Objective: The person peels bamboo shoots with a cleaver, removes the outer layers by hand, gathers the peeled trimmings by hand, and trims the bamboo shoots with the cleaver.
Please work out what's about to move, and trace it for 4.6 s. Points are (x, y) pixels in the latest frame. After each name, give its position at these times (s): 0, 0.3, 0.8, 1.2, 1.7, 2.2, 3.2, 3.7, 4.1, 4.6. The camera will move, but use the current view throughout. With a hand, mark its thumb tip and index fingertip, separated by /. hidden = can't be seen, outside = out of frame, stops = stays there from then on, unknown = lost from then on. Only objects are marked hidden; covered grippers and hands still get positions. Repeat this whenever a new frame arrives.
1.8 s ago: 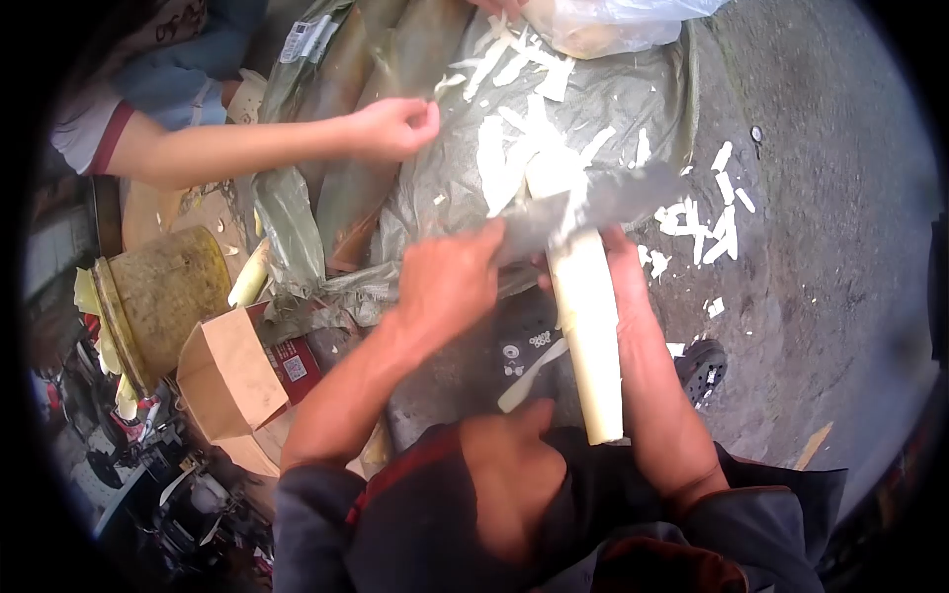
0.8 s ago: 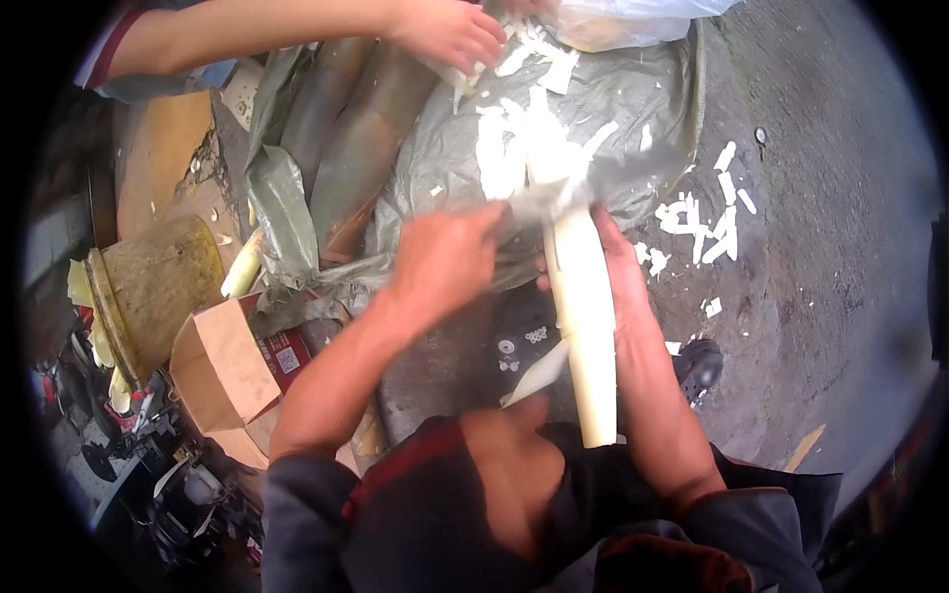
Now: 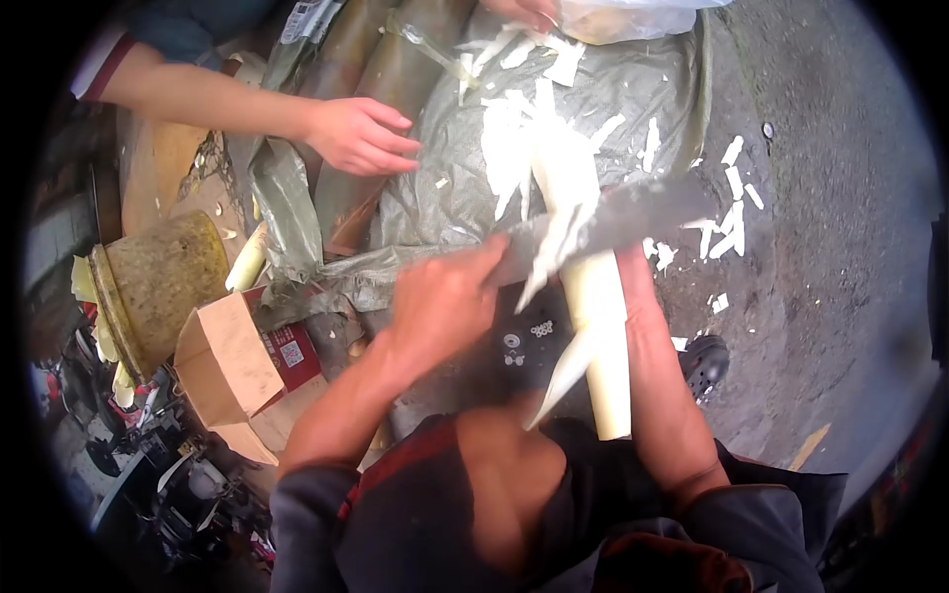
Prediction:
steel cleaver: (593, 230) (602, 193) (578, 154) (614, 246) (590, 196) (597, 243) (554, 157) (500, 198) (466, 205) (432, 254)
large peeled bamboo shoot: (593, 285) (611, 276) (592, 283) (592, 287) (590, 274) (598, 281) (630, 260) (641, 217) (607, 199) (616, 195)
left hand: (489, 275)/(505, 236) (505, 232)/(523, 197) (498, 194)/(505, 180) (505, 265)/(526, 229) (496, 248)/(511, 213) (490, 280)/(511, 236) (485, 225)/(492, 191) (443, 271)/(437, 217) (424, 280)/(417, 227) (377, 327)/(372, 280)
right hand: (614, 199)/(561, 209) (626, 191)/(574, 191) (612, 195)/(561, 211) (615, 201)/(569, 209) (617, 195)/(566, 210) (618, 197)/(579, 208) (659, 180)/(605, 196) (652, 159)/(651, 172) (544, 177)/(611, 143) (523, 155)/(540, 145)

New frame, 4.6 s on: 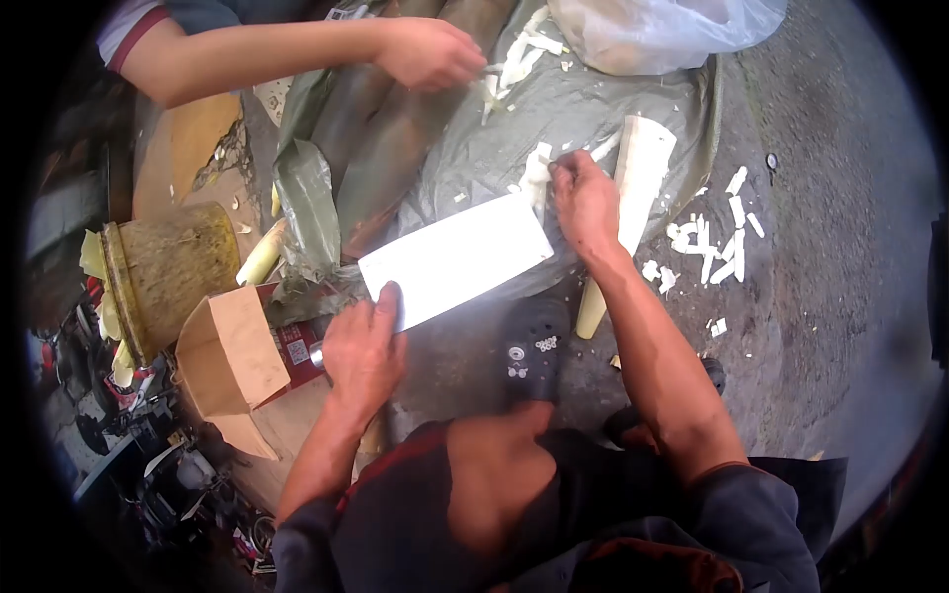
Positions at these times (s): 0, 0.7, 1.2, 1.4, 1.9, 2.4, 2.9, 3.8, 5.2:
steel cleaver: (449, 264) (427, 248) (422, 238) (430, 242) (488, 250) (432, 189) (492, 239) (489, 222) (527, 199)
large peeled bamboo shoot: (627, 219) (627, 219) (627, 219) (627, 219) (624, 217) (674, 217) (645, 218) (606, 164) (604, 208)
bunch of white bamboo trimmings: (538, 172) (530, 108) (512, 55) (498, 66) (530, 76) (530, 76) (530, 76) (530, 76) hidden
left hand: (391, 330)/(391, 284) (391, 326)/(375, 287) (396, 314)/(377, 275) (404, 311)/(386, 274) (475, 277)/(478, 254) (403, 242)/(406, 232) (469, 291)/(466, 269) (461, 289)/(455, 265) (466, 280)/(466, 256)
right hand: (540, 176)/(556, 168) (527, 123)/(544, 102) (512, 74)/(522, 19) (509, 105)/(514, 55) (618, 184)/(668, 161) (668, 163)/(650, 157) (625, 232)/(617, 161) (549, 175)/(550, 108) (541, 195)/(558, 153)

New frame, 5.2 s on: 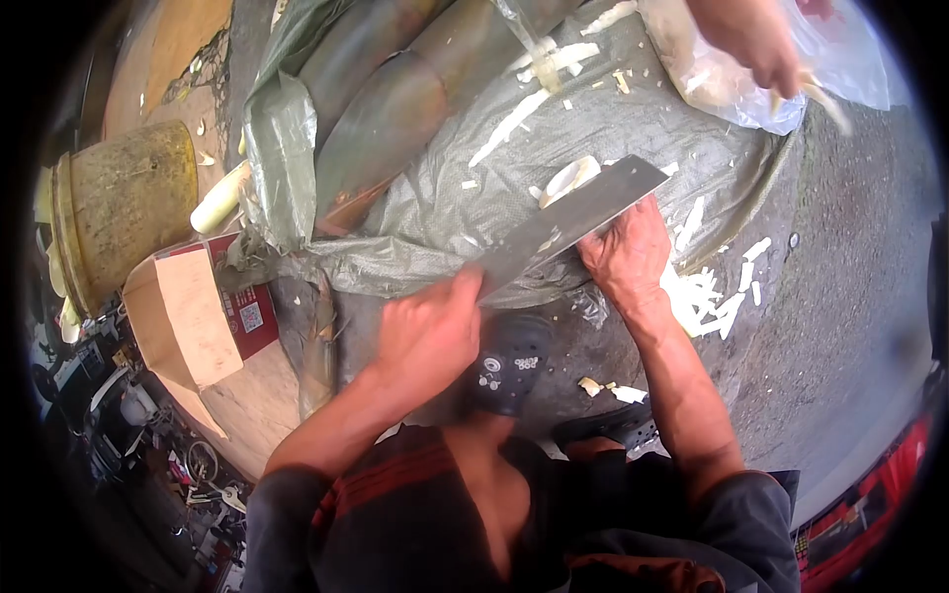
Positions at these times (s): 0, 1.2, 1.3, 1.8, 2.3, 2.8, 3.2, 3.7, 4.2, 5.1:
steel cleaver: (560, 227) (627, 158) (632, 155) (562, 187) (536, 238) (583, 179) (553, 211) (603, 167) (559, 216) (587, 182)
large peeled bamboo shoot: (632, 249) (634, 260) (638, 261) (623, 257) (625, 262) (620, 267) (626, 263) (628, 263) (640, 258) (630, 256)
left hand: (466, 304)/(472, 276) (545, 212)/(545, 191) (549, 208)/(549, 188) (480, 260)/(480, 235) (463, 320)/(463, 301) (515, 264)/(511, 245) (480, 284)/(479, 267) (531, 233)/(526, 214) (478, 298)/(475, 282) (506, 259)/(505, 243)
right hand: (572, 218)/(606, 176) (571, 219)/(603, 179) (571, 221)/(604, 179) (566, 231)/(606, 179) (564, 233)/(601, 178) (558, 237)/(597, 184) (567, 223)/(609, 176) (568, 222)/(610, 178) (590, 244)/(626, 185) (583, 240)/(619, 192)

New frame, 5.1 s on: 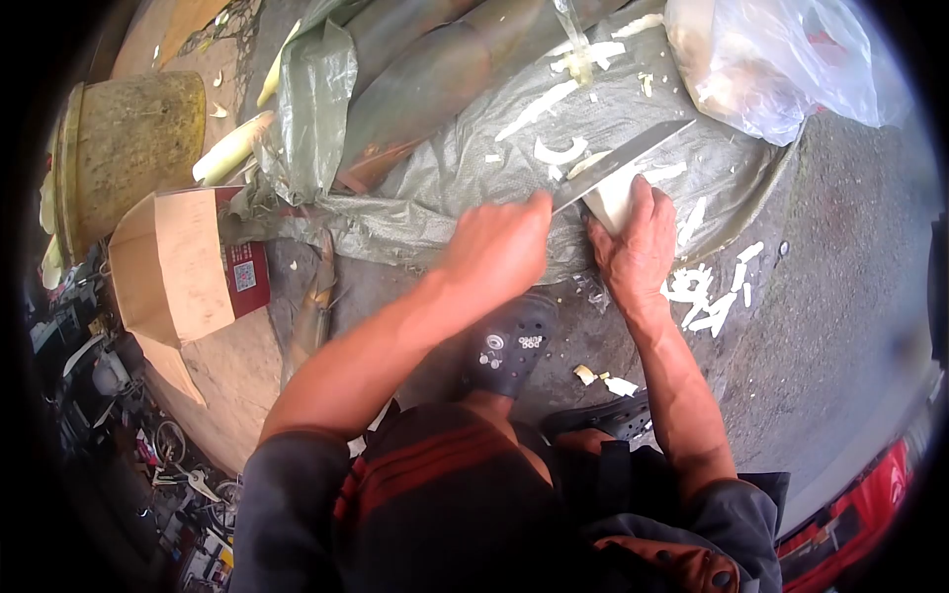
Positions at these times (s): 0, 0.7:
steel cleaver: (612, 163) (585, 220)
large peeled bamboo shoot: (641, 240) (658, 249)
left hand: (529, 227)/(529, 213) (493, 290)/(495, 271)

